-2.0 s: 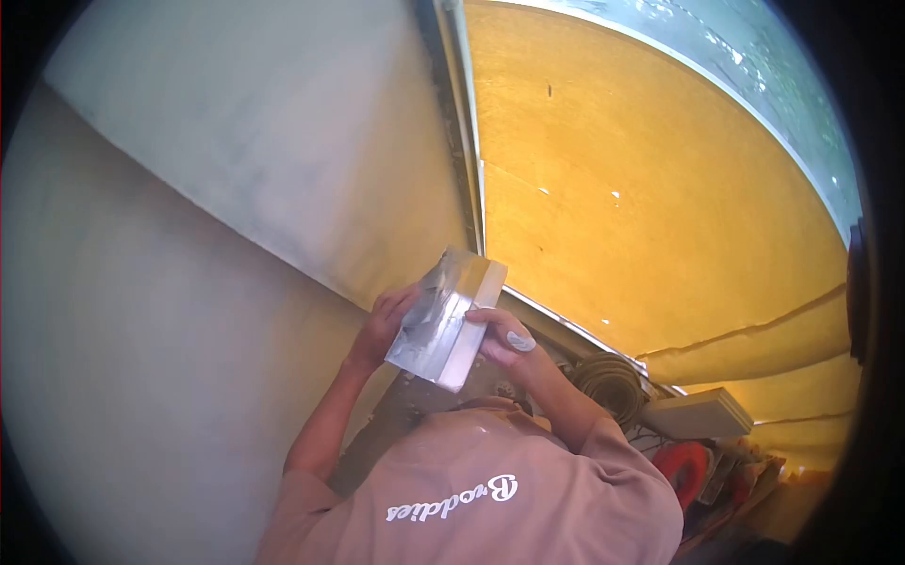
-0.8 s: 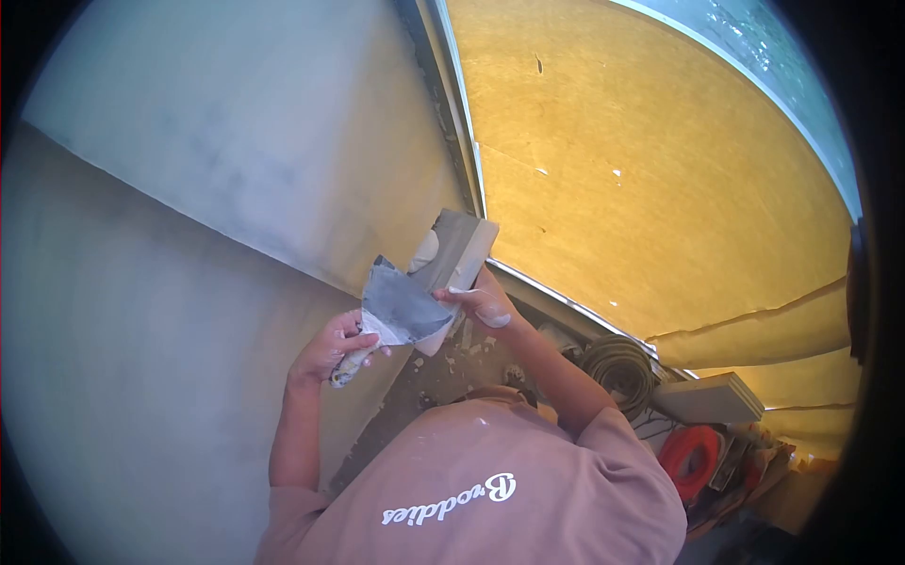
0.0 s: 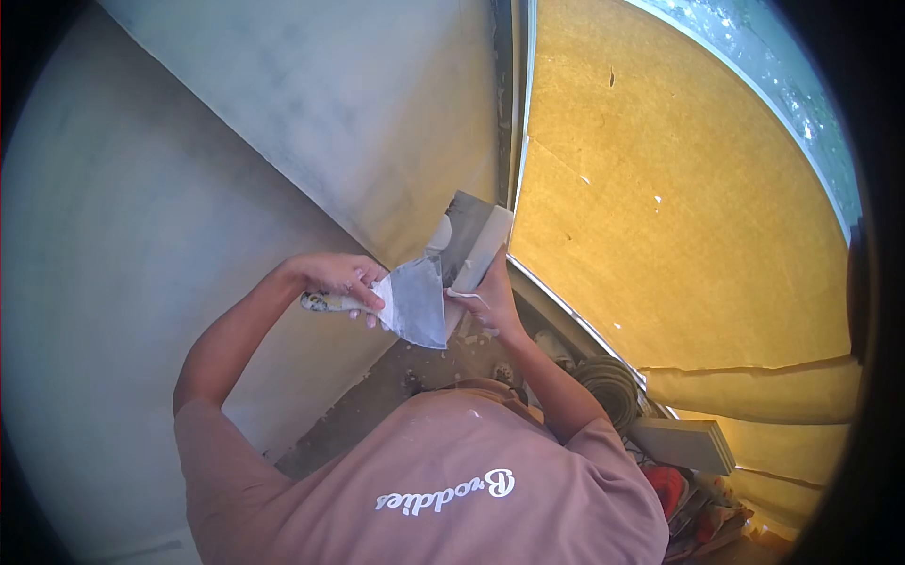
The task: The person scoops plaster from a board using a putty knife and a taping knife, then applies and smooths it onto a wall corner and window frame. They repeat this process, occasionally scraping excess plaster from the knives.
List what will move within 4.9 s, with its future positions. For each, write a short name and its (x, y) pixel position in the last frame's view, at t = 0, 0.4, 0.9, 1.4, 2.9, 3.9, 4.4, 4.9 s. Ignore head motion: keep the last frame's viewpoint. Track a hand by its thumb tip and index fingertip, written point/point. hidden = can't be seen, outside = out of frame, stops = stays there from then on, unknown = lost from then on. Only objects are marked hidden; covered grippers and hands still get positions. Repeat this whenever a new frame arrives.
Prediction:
wide rectangular taping knife: (468, 254) (456, 254) (441, 249) (461, 302) (426, 272) (455, 255) (441, 281) (413, 272)
putty knife with plaster-covered handle: (392, 302) (395, 308) (400, 315) (363, 268) (311, 367) (296, 362) (300, 379) (308, 369)
left hand: (384, 306)/(389, 306) (385, 313)/(389, 314) (395, 320)/(399, 319) (365, 292)/(367, 273) (317, 383)/(316, 377) (304, 377)/(303, 369) (304, 393)/(304, 384) (311, 383)/(311, 374)
right hand: (443, 286)/(485, 233) (439, 286)/(478, 233) (434, 266)/(479, 226) (469, 305)/(479, 274) (428, 263)/(439, 259) (467, 254)/(479, 235) (444, 273)/(454, 263) (413, 257)/(421, 251)

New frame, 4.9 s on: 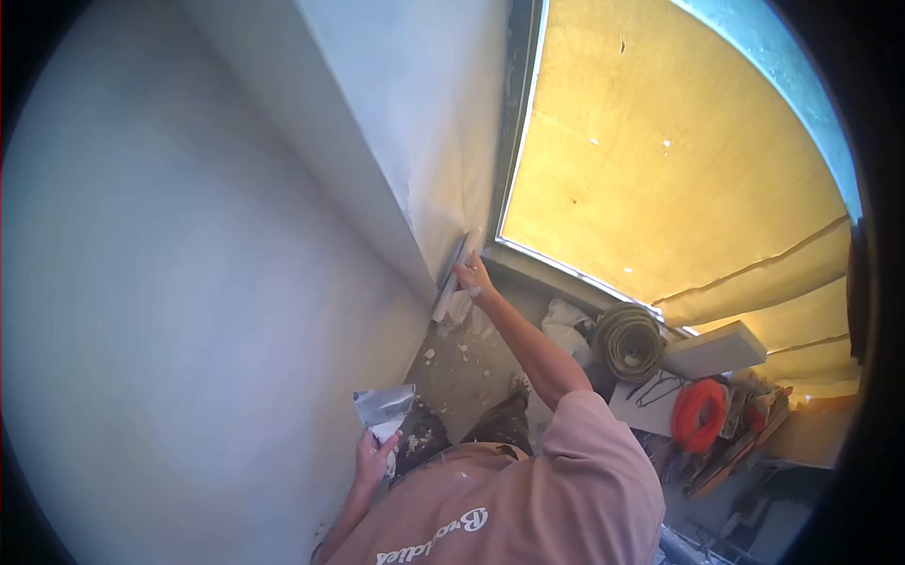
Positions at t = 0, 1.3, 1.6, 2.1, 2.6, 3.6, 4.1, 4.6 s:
wide rectangular taping knife: (455, 275) (660, 245) (545, 399) (534, 324) (525, 377) (466, 290) (459, 263) (454, 115)
putty knife with plaster-covered handle: (385, 420) (433, 379) (457, 371) (447, 370) (475, 344) (342, 471) (361, 441) (378, 410)
left hand: (396, 434)/(390, 424) (408, 388)/(426, 381) (451, 366)/(463, 365) (439, 394)/(451, 378) (450, 361)/(480, 338) (349, 483)/(340, 476) (366, 456)/(358, 446) (383, 424)/(378, 413)
right hand: (452, 260)/(455, 252) (676, 296)/(676, 231) (575, 414)/(559, 393) (578, 346)/(566, 319) (558, 371)/(547, 343) (466, 280)/(474, 267) (462, 247)/(469, 238) (444, 75)/(448, 74)

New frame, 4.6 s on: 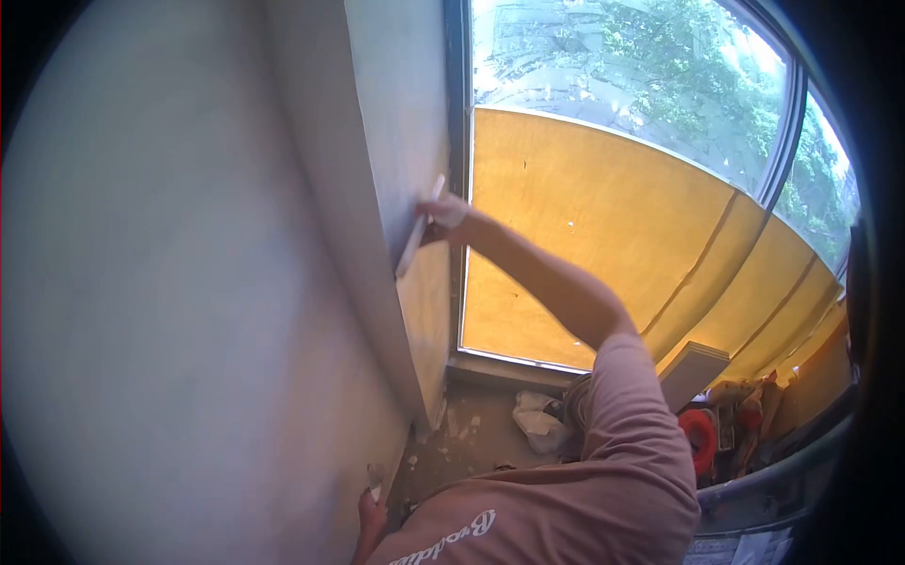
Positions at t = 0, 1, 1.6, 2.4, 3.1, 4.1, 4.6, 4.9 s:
wide rectangular taping knife: (419, 229) (443, 339) (441, 374) (423, 304) (382, 7) (507, 431) (499, 391) (510, 412)
putty knife with plaster-covered handle: (375, 482) (381, 459) (383, 488) (386, 472) (385, 465) (444, 451) (453, 385) (421, 431)
left hand: (381, 494)/(375, 485) (380, 470)/(382, 468) (383, 493)/(383, 487) (385, 478)/(387, 470) (383, 471)/(389, 463) (432, 460)/(439, 449) (447, 386)/(457, 360) (413, 441)/(424, 423)
right hand: (412, 205)/(413, 205) (442, 326)/(443, 320) (441, 369)/(439, 363) (420, 284)/(415, 287) outside (548, 437)/(521, 412) (531, 380)/(513, 367) (534, 406)/(520, 393)

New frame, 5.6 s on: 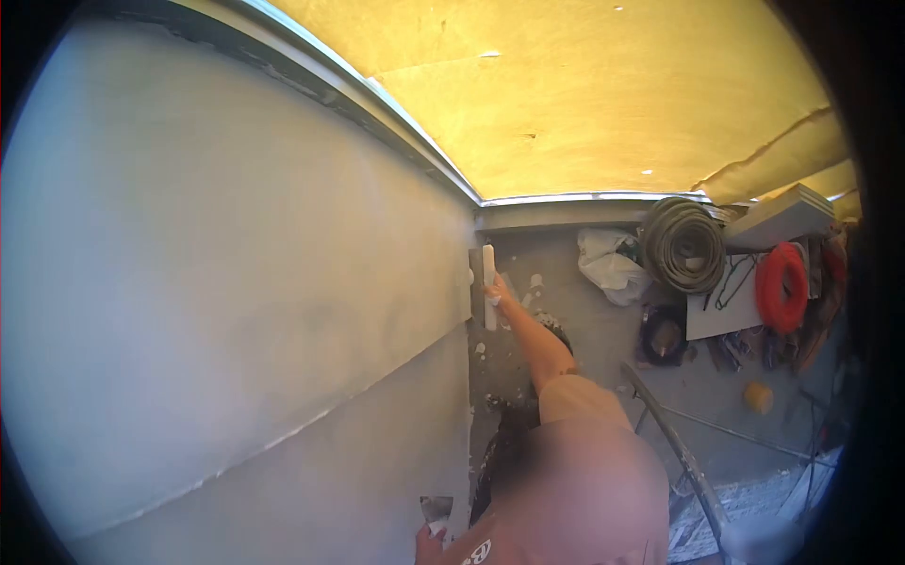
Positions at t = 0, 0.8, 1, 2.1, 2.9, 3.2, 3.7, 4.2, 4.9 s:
wide rectangular taping knife: (482, 287) (414, 266) (352, 224) (509, 526) (494, 402) (505, 294) (477, 283) (473, 276) (402, 253)
putty knife with plaster-covered handle: (436, 517) (419, 483) (415, 473) (418, 436) (437, 383) (440, 373) (412, 488) hidden hidden
left hand: (446, 526)/(442, 521) (429, 492)/(425, 488) (427, 483)/(423, 476) (390, 439)/(419, 440) (439, 307)/(414, 265) (445, 397)/(436, 367) (419, 501)/(416, 495) unknown
right hand: (480, 286)/(484, 264) (406, 261)/(413, 237) (330, 205)/(347, 189) (579, 504)/(510, 553) (561, 397)/(535, 309) (538, 280)/(522, 225) (476, 281)/(477, 261) (469, 275)/(468, 259) (393, 243)/(399, 228)

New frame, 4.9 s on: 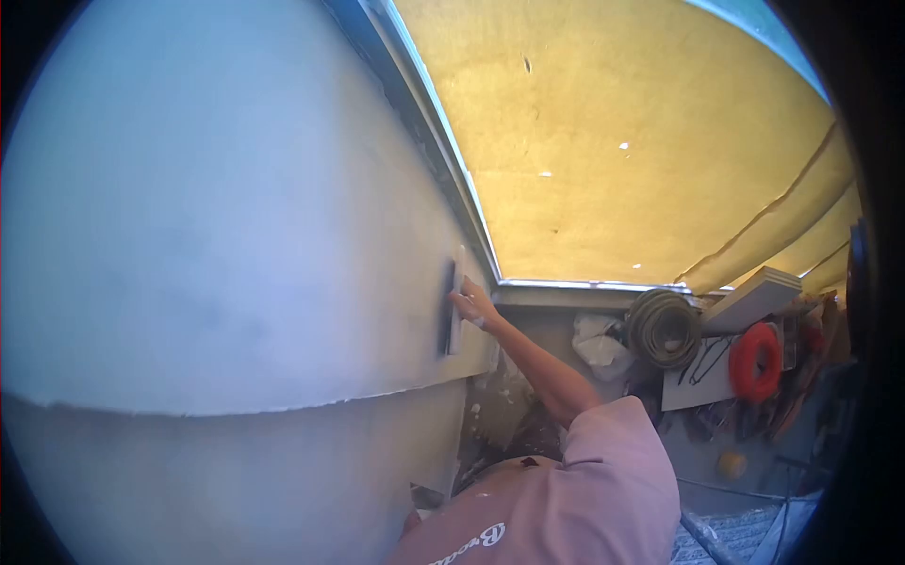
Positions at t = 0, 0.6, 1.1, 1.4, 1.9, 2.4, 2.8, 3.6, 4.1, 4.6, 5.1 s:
wide rectangular taping knife: (454, 301) (409, 221) (504, 340) (489, 337) (477, 341) (427, 304) (348, 262) (566, 424) (589, 342) (542, 308) (419, 175)
putty knife with plaster-covered handle: hidden (433, 444) (422, 503) hidden hidden hidden (411, 494) (492, 430) (436, 308) (448, 392) (453, 426)
right hand: (451, 292)/(455, 283) (413, 182)/(408, 177) (500, 331)/(499, 320) (485, 333)/(487, 319) (475, 336)/(476, 319) (415, 282)/(415, 277) (364, 215)/(350, 173) (621, 408)/(584, 426) (617, 328)/(589, 298) (576, 272)/(548, 240) (420, 138)/(409, 125)

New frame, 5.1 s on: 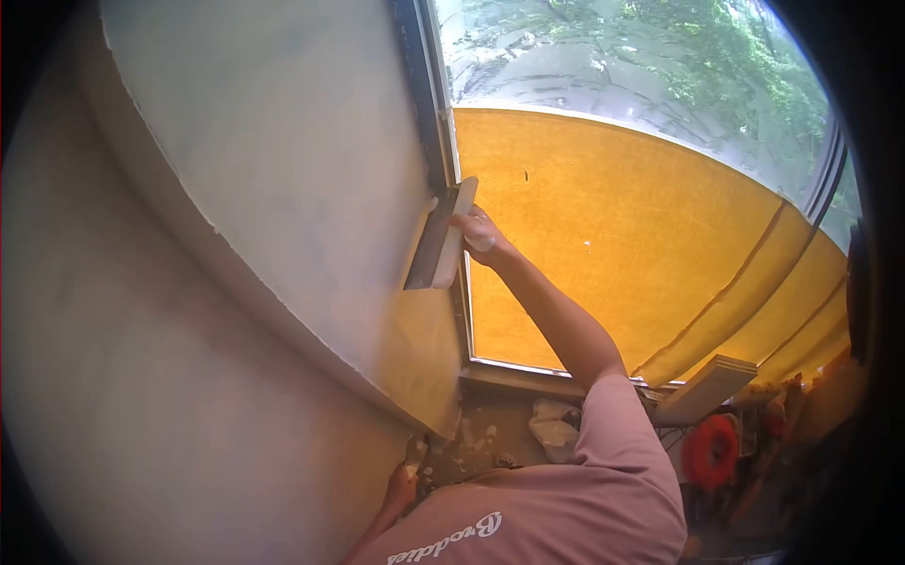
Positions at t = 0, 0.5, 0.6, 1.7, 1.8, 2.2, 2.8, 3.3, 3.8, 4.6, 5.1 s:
wide rectangular taping knife: (441, 236) (421, 200) (416, 186) (436, 90) (429, 70) (396, 63) (469, 187) (432, 249) outside (402, 164) (580, 12)
putty knife with plaster-covered handle: (416, 453) (409, 452) (407, 454) (403, 465) (405, 465) (400, 463) (396, 460) (403, 477) (395, 466) (379, 477) (397, 480)
left hand: (417, 473)/(410, 461) (413, 466)/(407, 450) (412, 465)/(405, 450) (409, 480)/(400, 474) (412, 480)/(402, 474) (407, 478)/(400, 467) (402, 473)/(395, 468) (409, 491)/(404, 481) (401, 479)/(398, 471) (387, 491)/(385, 485) (394, 488)/(400, 480)
right hand: (449, 211)/(443, 201) (417, 163)/(421, 170) (411, 149)/(415, 155) (434, 83)/(451, 60) (420, 62)/(435, 36) (386, 54)/(400, 27) (468, 189)/(478, 167) (433, 212)/(433, 219) outside (392, 120)/(404, 116) outside

